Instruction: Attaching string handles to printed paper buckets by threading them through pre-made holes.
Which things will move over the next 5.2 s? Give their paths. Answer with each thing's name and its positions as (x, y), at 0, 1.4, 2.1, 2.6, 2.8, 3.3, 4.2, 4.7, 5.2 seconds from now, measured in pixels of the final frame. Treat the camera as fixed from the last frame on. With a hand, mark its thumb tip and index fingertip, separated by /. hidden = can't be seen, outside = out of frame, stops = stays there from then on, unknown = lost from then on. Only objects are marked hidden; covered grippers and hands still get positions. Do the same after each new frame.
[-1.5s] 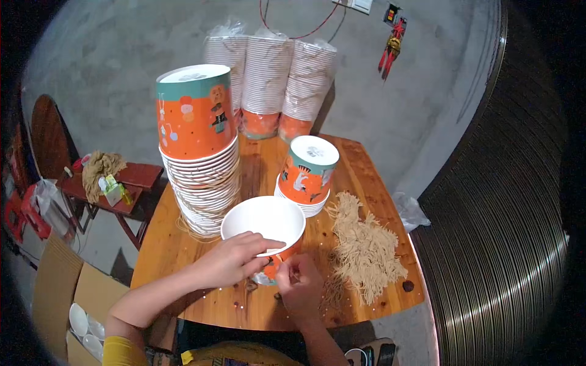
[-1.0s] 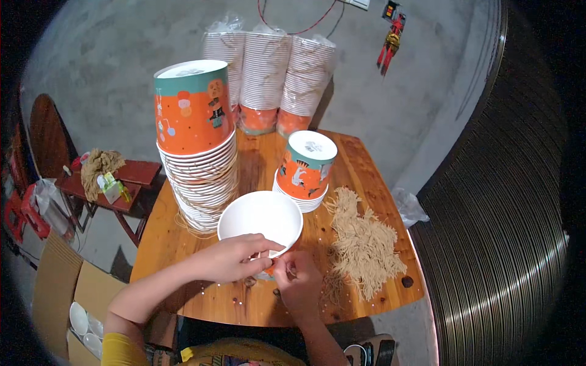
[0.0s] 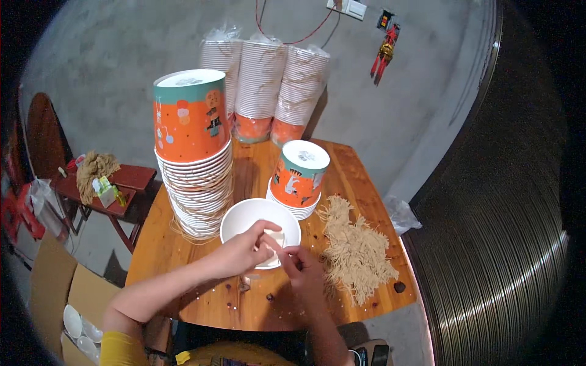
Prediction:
beige twine string: (277, 251) (295, 247) (284, 260) (273, 264) (278, 263) (281, 260) (283, 260) (279, 260) (278, 263)
left hand: (274, 252)/(278, 237) (283, 262)/(286, 262) (281, 257)/(281, 259) (283, 258)/(284, 259) (282, 262)/(284, 259) (280, 263)/(283, 258) (273, 265)/(285, 255) (278, 261)/(280, 259) (273, 262)/(276, 259)
right hand: (282, 258)/(284, 257) (296, 260)/(298, 256) (279, 277)/(275, 268) (281, 281)/(276, 270) (280, 278)/(274, 268) (303, 270)/(310, 255) (285, 267)/(289, 265) stops

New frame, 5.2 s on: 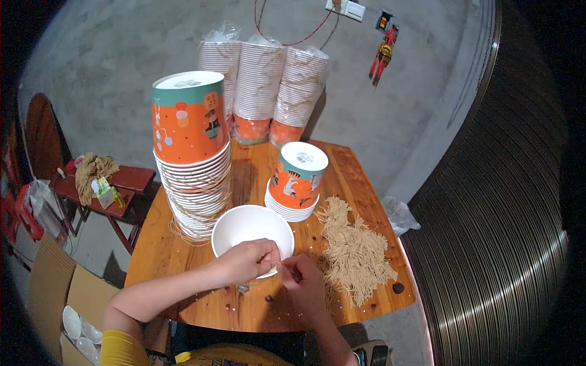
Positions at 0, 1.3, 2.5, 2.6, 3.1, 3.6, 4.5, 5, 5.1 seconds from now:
orange printed paper bucket with white interior: (253, 237) (251, 235) (253, 239) (253, 239) (252, 241) (254, 239) (272, 242) stops
beige twine string: (277, 264) (280, 263) (286, 265) (286, 266) (283, 266) (285, 271) (281, 262) (284, 251) (287, 259)
left hand: (272, 263)/(275, 260) (275, 260)/(277, 250) (278, 266)/(280, 264) (278, 265)/(279, 263) (280, 264)/(279, 262) (277, 251)/(274, 248) (278, 270)/(278, 267) (277, 279)/(274, 274) (277, 280)/(273, 273)
right hand: (280, 267)/(285, 266) (284, 268)/(288, 265) (295, 266)/(296, 263) (294, 267)/(296, 265) (283, 271)/(287, 264) (288, 280)/(291, 276) (287, 263)/(285, 258) (295, 240)/(292, 237) (301, 243)/(296, 241)

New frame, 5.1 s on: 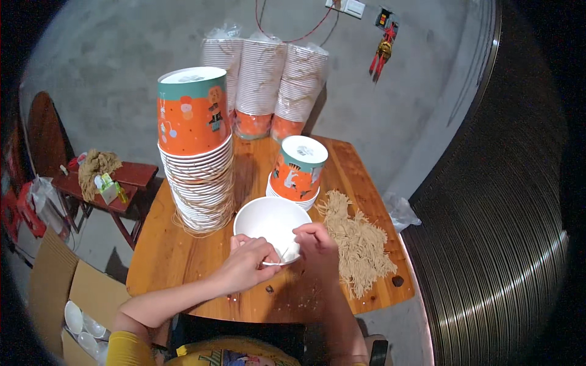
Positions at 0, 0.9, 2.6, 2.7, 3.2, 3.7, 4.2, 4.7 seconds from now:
orange printed paper bucket with white interior: (273, 231) (275, 232) (275, 231) (274, 231) (276, 232) (281, 235) (280, 235) (273, 251)
beige twine string: (287, 249) (287, 261) (283, 258) (286, 258) (280, 257) (282, 257) (272, 250) (278, 229)
left hand: (277, 270)/(273, 263) (279, 269)/(274, 262) (277, 266)/(274, 261) (276, 266)/(273, 260) (274, 269)/(271, 263) (276, 268)/(272, 264) (274, 280)/(269, 272) (233, 239)/(239, 233)
right hand: (300, 233)/(296, 231) (287, 268)/(288, 255) (286, 258)/(286, 256) (286, 261)/(287, 257) (286, 256)/(287, 255) (293, 252)/(294, 248) (278, 256)/(282, 255) (364, 238)/(359, 228)

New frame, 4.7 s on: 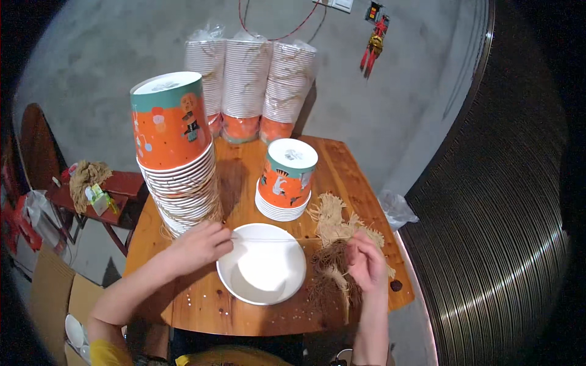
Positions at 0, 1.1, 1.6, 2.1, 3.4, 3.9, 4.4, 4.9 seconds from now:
orange printed paper bucket with white interior: (262, 264) (246, 257) (244, 255) (243, 252) (247, 253) (247, 254) (248, 254) (256, 254)
beige twine string: (266, 240) (261, 220) (258, 217) (253, 214) (257, 222) (259, 222) (259, 222) (269, 227)
beige twine string: (331, 240) (272, 267) (267, 260) (268, 255) (261, 261) (263, 260) (264, 261) (275, 269)
left hand: (219, 253)/(224, 246) (231, 256)/(240, 250) (220, 249)/(233, 242) (223, 251)/(235, 243) (244, 256)/(251, 246) (249, 262)/(257, 248) (252, 265)/(263, 250) (262, 270)/(271, 260)
right hand: (358, 246)/(352, 235) (292, 262)/(279, 271) (278, 262)/(272, 267) (281, 258)/(275, 264) (263, 273)/(266, 264) (267, 268)/(271, 266) (266, 267)/(270, 267) (280, 276)/(284, 274)

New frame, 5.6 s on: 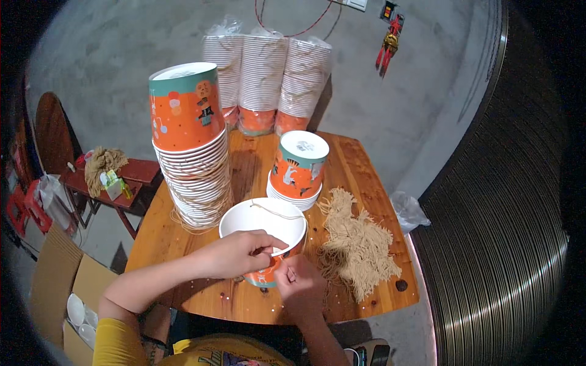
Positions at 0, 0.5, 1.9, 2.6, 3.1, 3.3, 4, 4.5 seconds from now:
beige twine string: (279, 214) (274, 221) (274, 225) (265, 224) stops
beige twine string: (281, 260) (284, 269) (298, 256) (294, 264) (294, 262) (292, 262) (285, 264) (286, 267)
left hand: (267, 257)/(280, 247) (279, 269)/(278, 268) (292, 259)/(292, 263) (291, 264)/(291, 266) (285, 262)/(289, 258) (282, 264)/(289, 255) (277, 267)/(282, 260) (281, 265)/(284, 261)
right hand: (282, 267)/(286, 269) (284, 277)/(288, 279) (303, 261)/(304, 255) (297, 270)/(303, 268) (288, 273)/(293, 268) (294, 273)/(296, 267) (287, 268)/(293, 267) (286, 268)/(292, 268)

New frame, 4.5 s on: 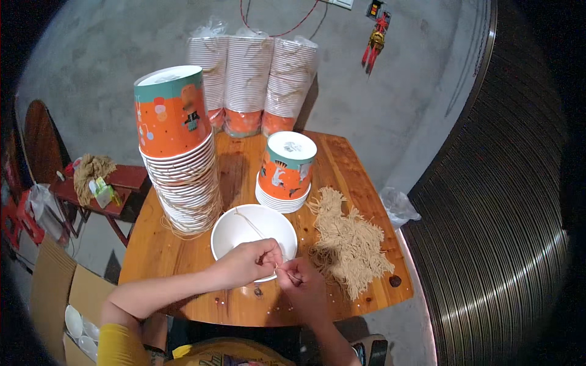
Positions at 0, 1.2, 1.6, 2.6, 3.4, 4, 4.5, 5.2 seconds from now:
beige twine string: (254, 226) (253, 224) (252, 224) (253, 223) (262, 232) (261, 229) (268, 230) (271, 226)
left hand: (274, 267)/(276, 263) (279, 265)/(281, 243) (280, 266)/(281, 245) (280, 264)/(282, 246) (271, 266)/(270, 263) (274, 263)/(271, 259) (268, 260)/(265, 258) (266, 277)/(262, 268)
right hand: (279, 270)/(285, 270) (287, 268)/(289, 263) (287, 266)/(286, 262) (287, 265)/(287, 263) (291, 264)/(290, 262) (289, 269)/(295, 265) (292, 277)/(296, 267) (302, 259)/(301, 252)

